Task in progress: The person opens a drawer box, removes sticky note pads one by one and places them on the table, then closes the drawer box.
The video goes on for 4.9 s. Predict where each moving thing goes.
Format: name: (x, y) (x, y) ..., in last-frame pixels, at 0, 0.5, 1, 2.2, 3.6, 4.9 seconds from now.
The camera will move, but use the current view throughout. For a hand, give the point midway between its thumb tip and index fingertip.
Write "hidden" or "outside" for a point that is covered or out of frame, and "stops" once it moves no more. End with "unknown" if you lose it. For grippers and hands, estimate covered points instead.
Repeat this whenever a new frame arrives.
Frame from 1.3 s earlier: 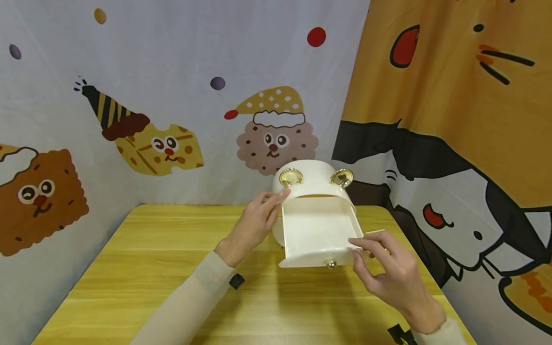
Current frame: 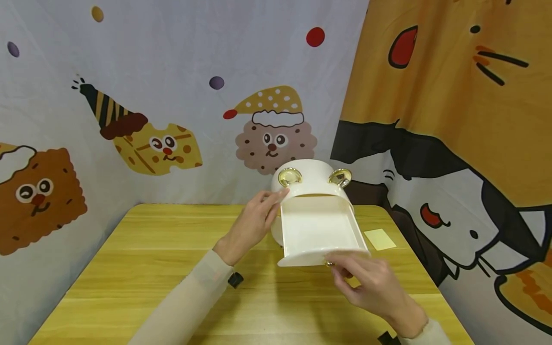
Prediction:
white drawer with arched front and gold knob: (321, 234) (321, 234) (320, 233) (317, 223) (315, 210) (315, 206)
right hand: (332, 268) (327, 270) (326, 269) (320, 242) (317, 222) (313, 215)

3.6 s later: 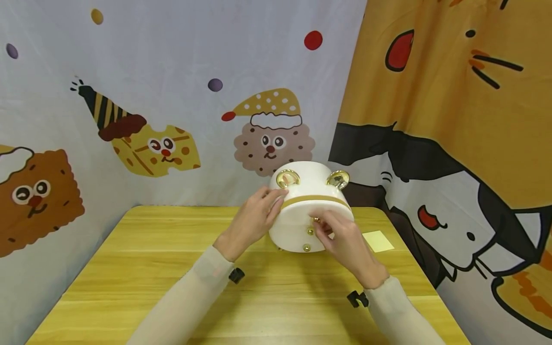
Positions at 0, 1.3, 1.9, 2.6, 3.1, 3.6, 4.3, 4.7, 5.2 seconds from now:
left hand: (286, 197) (292, 198) (294, 198) stops
right hand: (315, 223) (311, 216) (309, 224) (310, 235) (304, 236) (305, 236) (306, 237) (306, 240) (307, 244)

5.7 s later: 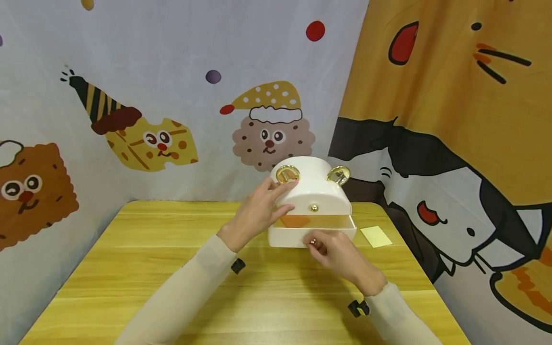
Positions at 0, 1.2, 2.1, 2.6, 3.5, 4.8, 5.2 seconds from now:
white rectangular drawer with gold knob: (311, 232) (313, 237) (315, 240) (317, 243) (319, 248) stops
right hand: (308, 247) (311, 260) (314, 269) (316, 274) (319, 283) stops

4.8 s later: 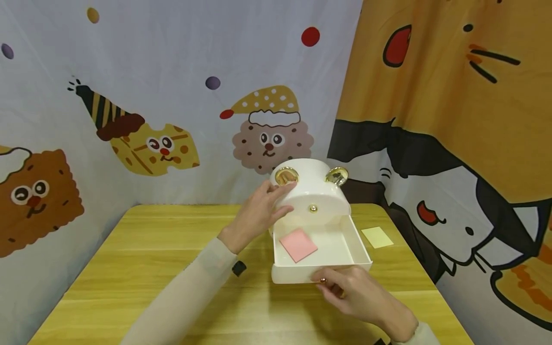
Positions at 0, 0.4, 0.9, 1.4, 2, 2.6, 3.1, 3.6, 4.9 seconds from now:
right hand: (319, 288) (317, 284) (321, 280) (322, 272) (320, 255) (314, 239) (307, 236) (305, 236) (294, 251)

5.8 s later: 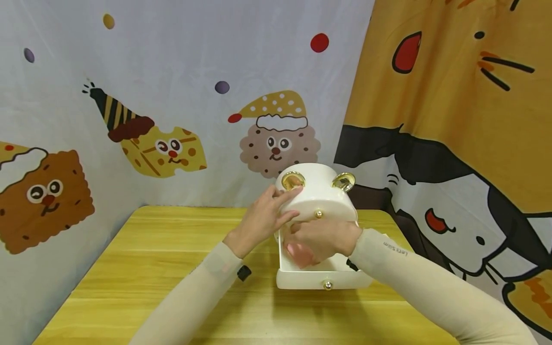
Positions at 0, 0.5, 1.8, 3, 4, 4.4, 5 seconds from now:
pink sticky note pad: (299, 252) (300, 252) (304, 250) (312, 245) (336, 233) (347, 230) (359, 231)
right hand: (301, 256) (297, 259) (303, 256) (308, 250) (330, 237) (343, 233) (357, 232)

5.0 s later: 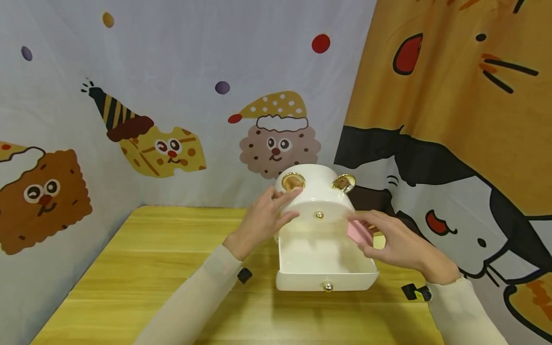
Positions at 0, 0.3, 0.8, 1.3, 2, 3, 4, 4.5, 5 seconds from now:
pink sticky note pad: (360, 233) (366, 234) (374, 237) (382, 243) (390, 250) (394, 261) stops
right hand: (357, 234) (363, 234) (371, 236) (379, 241) (390, 250) (395, 263) (398, 267) (398, 267) (394, 259)

